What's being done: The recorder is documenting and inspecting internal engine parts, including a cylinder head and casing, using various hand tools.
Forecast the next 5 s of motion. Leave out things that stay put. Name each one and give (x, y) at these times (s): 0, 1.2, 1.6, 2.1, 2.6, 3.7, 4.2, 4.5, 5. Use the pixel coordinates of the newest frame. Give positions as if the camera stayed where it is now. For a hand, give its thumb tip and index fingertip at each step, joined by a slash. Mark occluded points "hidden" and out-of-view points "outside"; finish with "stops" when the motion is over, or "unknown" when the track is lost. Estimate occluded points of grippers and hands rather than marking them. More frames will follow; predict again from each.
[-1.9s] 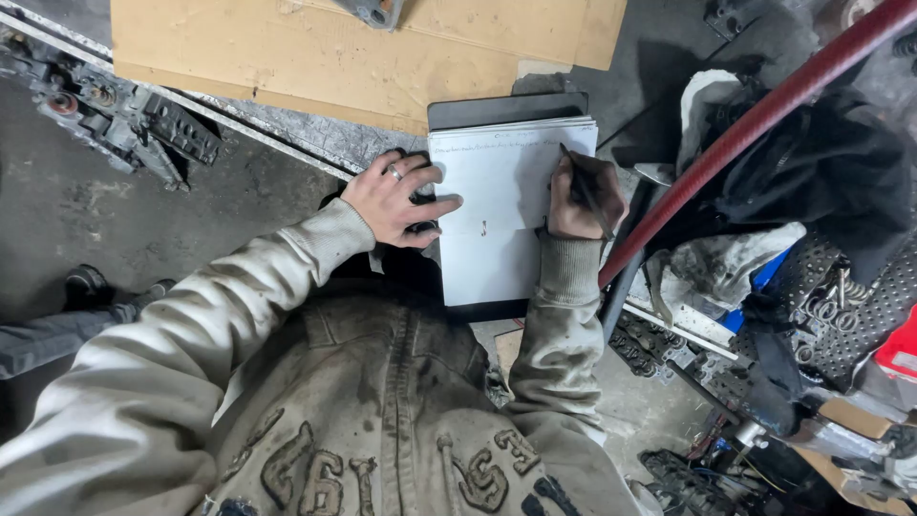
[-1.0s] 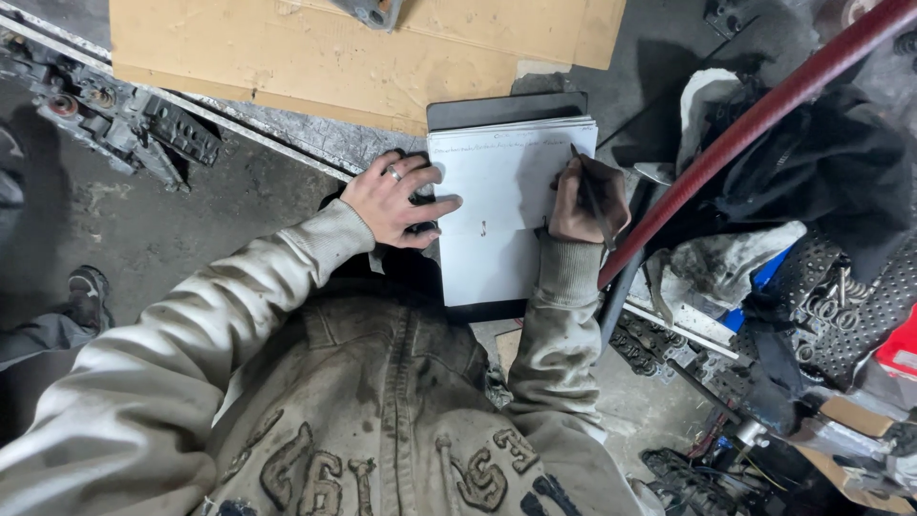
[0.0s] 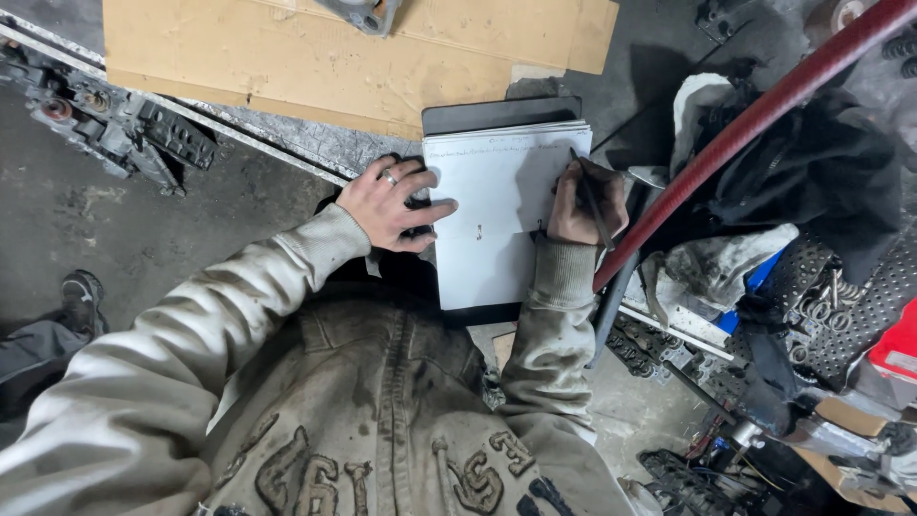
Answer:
black ring binder with white pages: (509, 211) (509, 211) (509, 211) (509, 211) (509, 211) (461, 238) (455, 262) (432, 263) (435, 305)
left hand: (431, 235)/(452, 207) (429, 228)/(450, 200) (431, 228)/(451, 200) (432, 229)/(451, 199) (431, 227)/(452, 198) (411, 232)/(392, 227) (397, 219)/(401, 231) (385, 201)/(378, 213) (392, 222)/(404, 220)
right hand: (576, 167)/(582, 168) (571, 165)/(581, 159) (576, 163)/(583, 161) (576, 164)/(584, 162) (578, 162)/(587, 160) (521, 226)/(566, 219) (527, 240)/(553, 226) (501, 246)/(515, 229) (505, 280)/(528, 256)

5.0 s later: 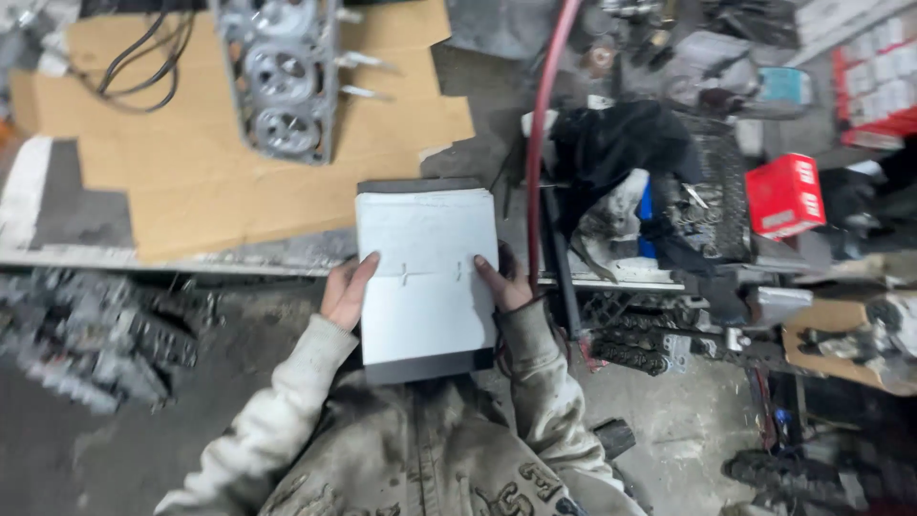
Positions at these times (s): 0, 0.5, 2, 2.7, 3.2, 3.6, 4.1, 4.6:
black ring binder with white pages: (428, 280) (664, 279) outside hidden hidden hidden hidden hidden
aluminium cylinder head: (282, 64) (282, 64) (282, 64) (282, 64) (282, 64) outside (285, 5) (261, 81)
left hand: (374, 258)/(383, 261) (582, 222)/(583, 223) outside (668, 189)/(687, 36) outside outside (279, 15)/outside (155, 67)/outside
right hand: (477, 259)/(486, 242) (662, 327)/(655, 291) outside (882, 217)/(831, 117) (446, 180)/(451, 155) (472, 225)/(477, 196) (469, 167)/(471, 146) outside

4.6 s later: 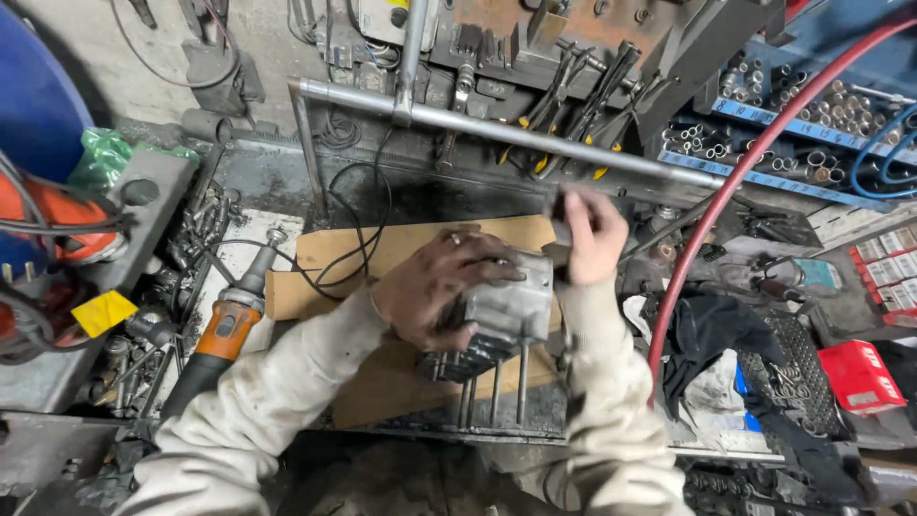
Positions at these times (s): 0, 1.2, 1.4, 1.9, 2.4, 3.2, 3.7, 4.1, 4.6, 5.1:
aluminium cylinder head: (490, 315) (477, 293) stops
bunch of dark steel punches: hidden (453, 23) (453, 23) (453, 23) (453, 23) (474, 26) (471, 26) (476, 19) (486, 19) (484, 24)
left hand: (475, 330)/(515, 273) (434, 196)/(450, 169) (416, 160)/(426, 142) (389, 122)/(400, 110) (422, 127)/(429, 125) (460, 72)/(464, 50) (457, 69)/(465, 33) (463, 55)/(471, 15) (488, 48)/(470, 45) (491, 48)/(473, 40)
right hand: (569, 200)/(561, 190) (474, 77)/(472, 18) (477, 68)/(476, 22) (494, 58)/(462, 11) (494, 72)/(470, 36) (487, 69)/(481, 44) (488, 57)/(482, 39) (503, 48)/(483, 25) (498, 34)/(494, 20) (490, 23)/(499, 13)

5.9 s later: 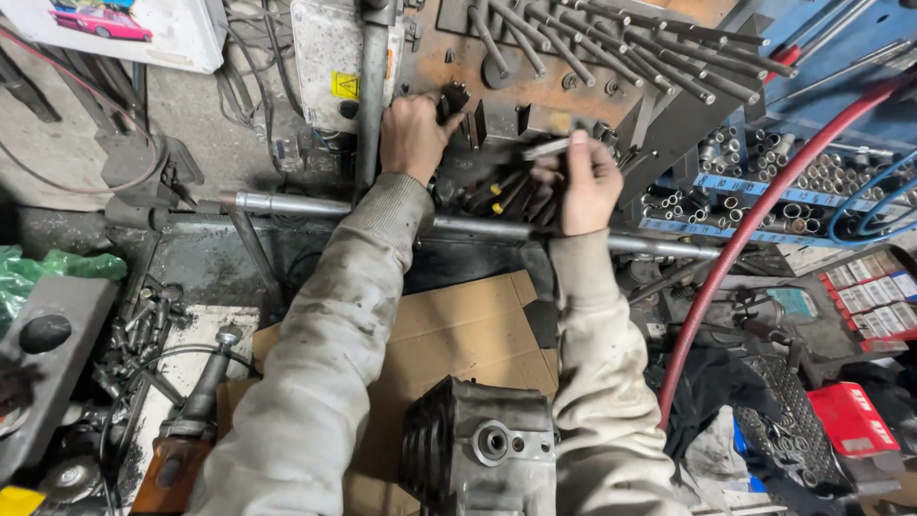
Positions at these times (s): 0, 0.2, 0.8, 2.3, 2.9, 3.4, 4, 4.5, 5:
small square metal punch box: (546, 122) (546, 122) (523, 124) (589, 498) (567, 485) stops
bunch of dark steel punches: (451, 100) (459, 106) (393, 267) (565, 511) outside outside (548, 504) (543, 505) (575, 513)
left hand: (460, 117)/(437, 105) (465, 120)/(444, 105) (423, 274)/(385, 247) (563, 511)/(542, 482) outside/(563, 489) outside/(569, 489) (551, 499)/(545, 478) (552, 499)/(530, 482) (580, 512)/(564, 487)
right hand: (577, 138)/(563, 138) (610, 109)/(604, 104) (518, 133)/(566, 82) (614, 502)/(609, 471) (606, 502)/(611, 475) (601, 513)/(601, 496) (579, 486)/(579, 473) (583, 461)/(570, 462) (615, 515)/outside

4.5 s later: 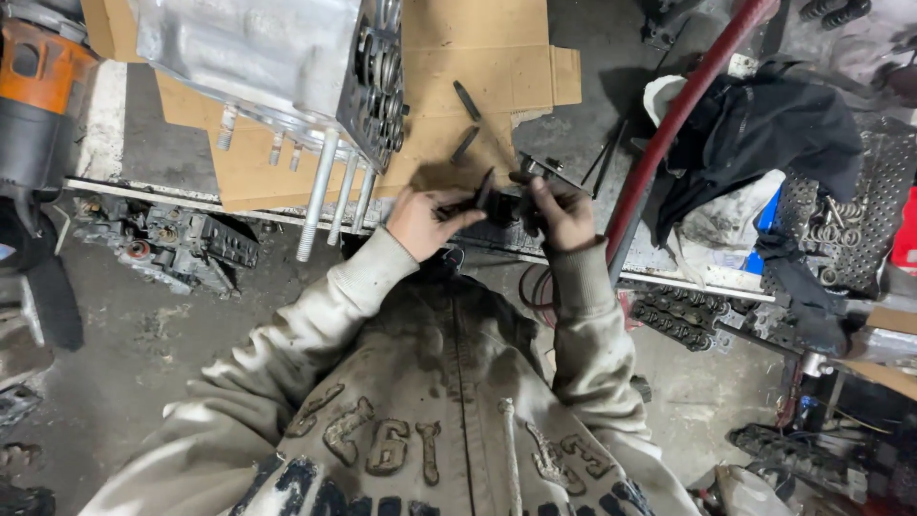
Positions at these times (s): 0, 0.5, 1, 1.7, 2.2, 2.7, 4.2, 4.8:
steel stamping punch: (464, 145) (464, 145) (464, 145) (464, 145) (464, 145) (464, 145) (471, 201) hidden
steel stamping punch: hidden hidden hidden (467, 144) (483, 122) stops
bunch of dark steel punches: (456, 209) (477, 219) (470, 217) (461, 168) (481, 241) (477, 248) (456, 208) (344, 360)
left hand: (476, 213)/(462, 194) (500, 230)/(493, 204) (494, 218)/(494, 207) (489, 159)/(484, 146) (507, 249)/(508, 220) (508, 259)/(517, 239) (478, 215)/(477, 187) (375, 330)/(366, 318)
right hand: (527, 184)/(515, 185) (545, 247)/(529, 247) (557, 243)/(537, 238) (543, 251)/(541, 231) (518, 261)/(519, 231) (513, 261)/(519, 235) (493, 201)/(488, 193) (458, 146)/(470, 120)

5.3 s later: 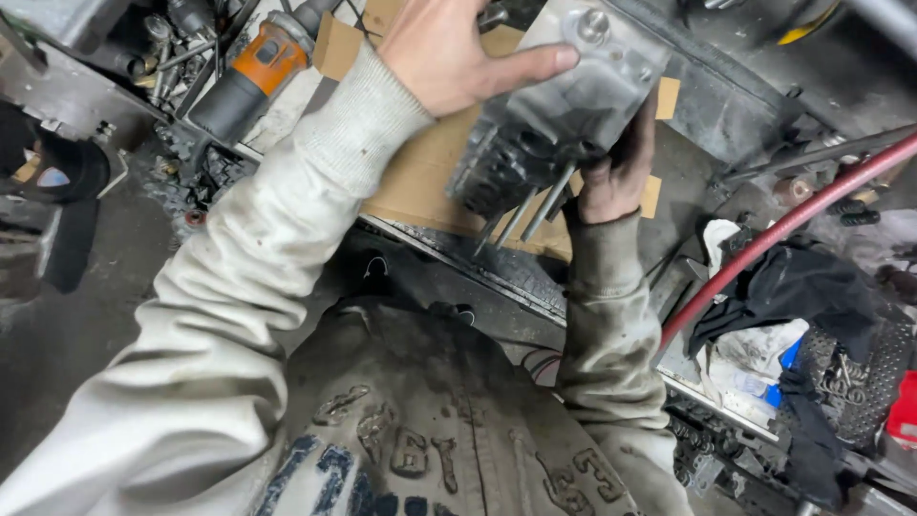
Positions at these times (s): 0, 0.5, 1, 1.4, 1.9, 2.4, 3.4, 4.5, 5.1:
aluminium cylinder head: (556, 115) (575, 119) (564, 156) (580, 122) (644, 115) (670, 131) (472, 152) (448, 115) (452, 112)
right hand: (598, 168)/(654, 74) (647, 186)/(640, 102) (728, 191)/(745, 109) (707, 91)/(755, 41) (847, 14)/(835, 15) (875, 46)/(849, 68) (600, 132)/(582, 135) (578, 125)/(575, 119) (579, 122)/(570, 140)

